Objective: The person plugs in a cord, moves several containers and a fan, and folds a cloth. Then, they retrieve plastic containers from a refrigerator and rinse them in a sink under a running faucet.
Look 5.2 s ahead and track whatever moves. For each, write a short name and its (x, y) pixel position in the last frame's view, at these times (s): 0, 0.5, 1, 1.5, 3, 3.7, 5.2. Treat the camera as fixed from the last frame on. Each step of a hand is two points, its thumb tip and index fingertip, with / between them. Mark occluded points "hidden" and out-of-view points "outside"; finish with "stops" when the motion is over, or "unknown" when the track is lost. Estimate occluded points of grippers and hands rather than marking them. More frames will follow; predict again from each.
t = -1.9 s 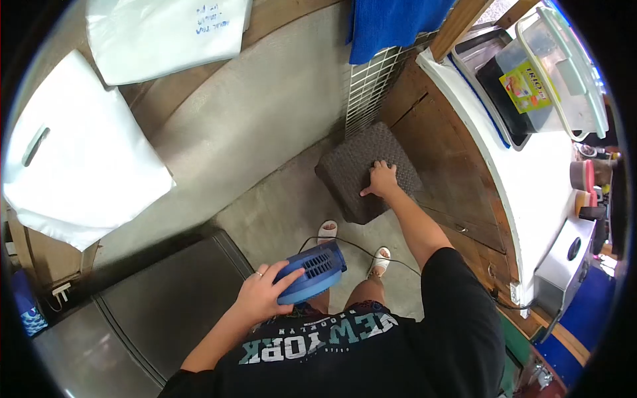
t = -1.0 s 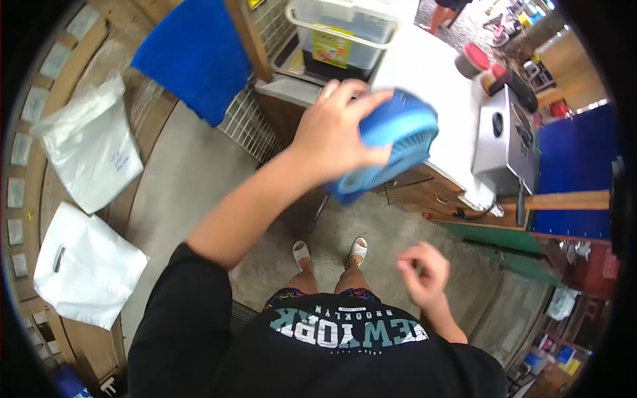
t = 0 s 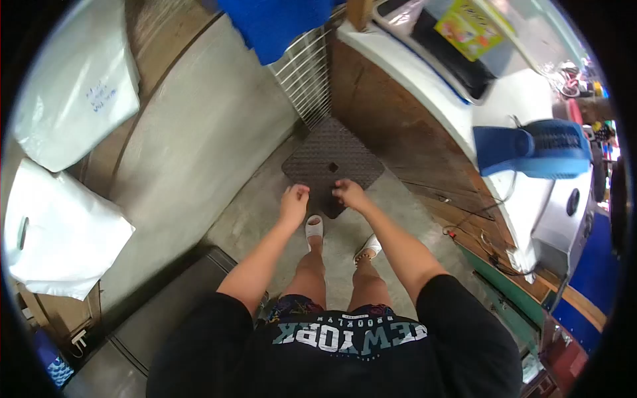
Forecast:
brown woven plastic stool: (332, 167) (344, 175) (350, 198) (349, 197) (342, 194) (339, 191) (415, 304)
brown woven plastic stool: hidden hidden hidden (285, 163) (301, 159) hidden (353, 186)
left hand: (306, 192)/(306, 189) (280, 162)/(280, 161) (318, 144)/(323, 154) (335, 164)/(339, 173) (343, 177)/(332, 162) (333, 161)/(316, 155) (429, 312)/(422, 275)
right hand: (334, 192)/(337, 187) (320, 168)/(327, 171) (329, 193)/(337, 192) (343, 210)/(352, 194) (336, 185)/(337, 160) (379, 200)/(374, 199) (459, 337)/(452, 329)

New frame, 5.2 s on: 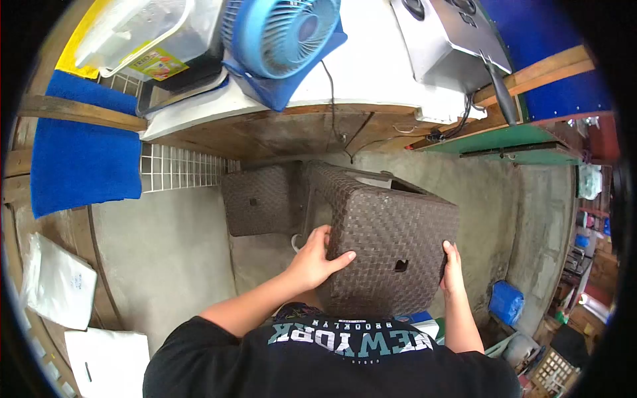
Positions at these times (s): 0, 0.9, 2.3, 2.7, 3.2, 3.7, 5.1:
blue desk fan: (285, 42) (285, 42) (429, 281) (500, 233) (465, 205) (529, 216) (408, 178)
brown woven plastic stool: (383, 244) (380, 187) stops
left hand: (350, 254)/(326, 226) (362, 184)/(356, 182) (437, 305)/(466, 257) (505, 261)/(527, 229) (295, 309)/(287, 302) (304, 318)/(297, 313) (428, 240)/(420, 232)
right hand: (445, 241)/(442, 235) (406, 182)/(418, 175) (469, 310)/(487, 284) (506, 256)/(524, 235) (491, 202)/(502, 199) (536, 217)/(551, 210) (476, 243)/(480, 230)

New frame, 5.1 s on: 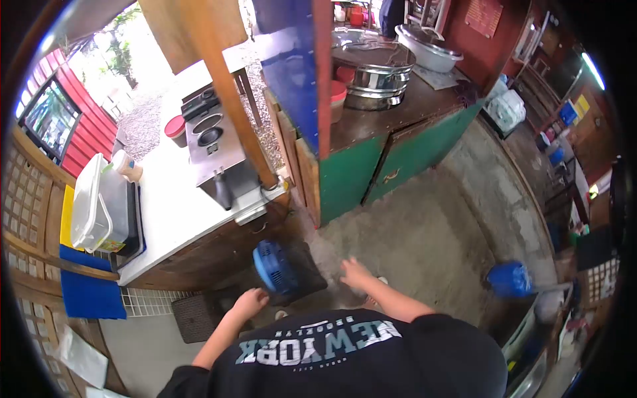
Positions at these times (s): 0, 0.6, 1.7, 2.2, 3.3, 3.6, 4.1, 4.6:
round container with red lid: (336, 100) (331, 99) (353, 107) (382, 161) (204, 346) (164, 323) (163, 261) (164, 219)
left hand: (269, 299)/(266, 296) (363, 110)/(333, 99) (386, 109)/(353, 99) (433, 168)/(399, 154) (226, 384)/(186, 349) (161, 364)/(132, 323) (155, 314)/(123, 281) (162, 238)/(149, 215)
right hand: (342, 280)/(344, 268) (467, 231)/(468, 226) (388, 123)/(376, 94) (417, 179)/(380, 139) (238, 385)/(189, 332) (185, 362)/(156, 308) (162, 301)/(163, 249) (163, 241)/(165, 204)

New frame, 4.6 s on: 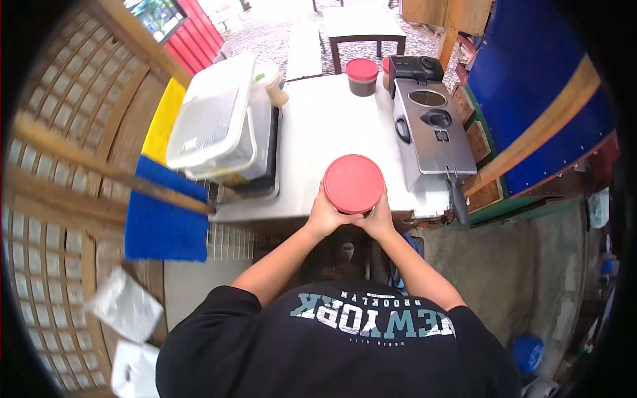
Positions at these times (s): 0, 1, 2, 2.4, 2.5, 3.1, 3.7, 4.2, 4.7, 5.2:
round container with red lid: (353, 185) (326, 79) (328, 77) (328, 77) (328, 77) (328, 77) hidden hidden hidden hidden
purple cloth: (589, 186) (589, 186) (589, 186) (589, 186) (589, 186) (589, 186) (589, 186) (589, 186) (594, 186) (609, 162)
left hand: (362, 216)/(339, 173) (339, 87)/(311, 76) (366, 94)/(361, 96) (363, 97)/(362, 97) (363, 100)/(365, 101) (491, 340)/(491, 338) (558, 265)/(558, 262) (590, 199)/(589, 196) (596, 176)/(595, 173) unknown
right hand: (349, 215)/(376, 174) (426, 293)/(439, 280) (423, 333)/(432, 329) (417, 341)/(424, 340) (417, 344)/(423, 341) (463, 380)/(465, 380) (506, 353)/(504, 353) (561, 288)/(560, 288) (593, 211)/(593, 206) (590, 195)/(592, 188)

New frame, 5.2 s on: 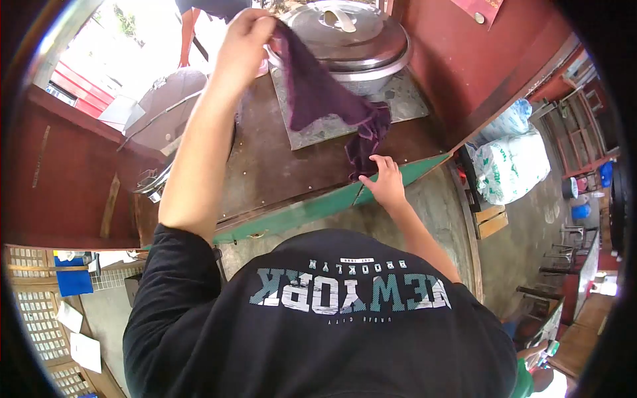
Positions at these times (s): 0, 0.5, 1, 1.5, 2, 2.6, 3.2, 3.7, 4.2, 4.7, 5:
purple cloth: (314, 88) (236, 124) (256, 123) (268, 107) (300, 122) (321, 161) (312, 146) (312, 144) (324, 137) (335, 159) (338, 161)
purple cloth: (366, 147) (377, 131) (411, 123) stops
left hand: (274, 21)/(277, 22) (218, 79)/(221, 79) (231, 74)/(231, 73) (219, 55)/(212, 53) (197, 96)/(194, 90) (279, 211)/(277, 209) (272, 175)/(262, 170) (263, 166)/(260, 167) (246, 127)/(246, 124) (289, 191)/(289, 189) (295, 199)/(295, 197)
right hand: (366, 177)/(374, 160) (401, 120)/(402, 122) (419, 80)/(427, 77) (309, 142)/(310, 136) (363, 77)/(360, 72) (383, 173)/(378, 170) (363, 137)/(366, 130) (364, 136)/(370, 134) (385, 98)/(385, 91) (395, 161)/(393, 156) (399, 165)/(398, 160)

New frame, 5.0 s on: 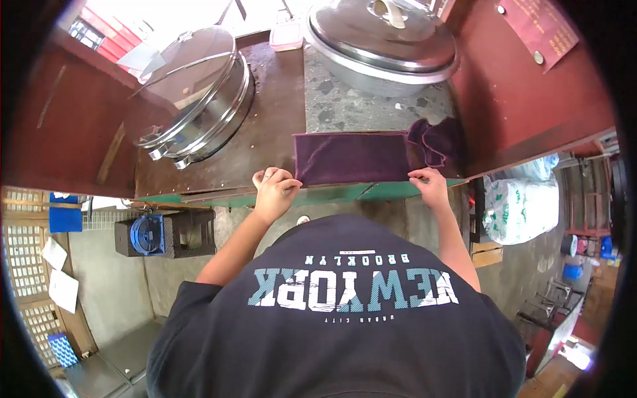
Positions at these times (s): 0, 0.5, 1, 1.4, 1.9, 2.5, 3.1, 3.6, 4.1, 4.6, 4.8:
purple cloth: (436, 140) (437, 136) (479, 168) (414, 195) (198, 337) (123, 333) (88, 302) (82, 258) (69, 194) (89, 191) (90, 191)
left hand: (297, 187)/(298, 185) (398, 169)/(401, 152) (412, 168)/(414, 143) (400, 173)/(401, 167) (191, 338)/(188, 335) (103, 328)/(109, 329) (79, 308)/(80, 307) (69, 255)/(70, 254) (70, 206)/(70, 204) (89, 207)/(88, 199) (90, 208)/(90, 202)
right hand: (412, 179)/(413, 173) (435, 152)/(442, 142) (494, 169)/(495, 162) (423, 197)/(421, 187) (200, 333)/(194, 324) (133, 327)/(130, 321) (93, 282)/(92, 280) (83, 238)/(83, 237) (75, 195)/(74, 194) (95, 195)/(94, 187) (90, 188)/(89, 181)

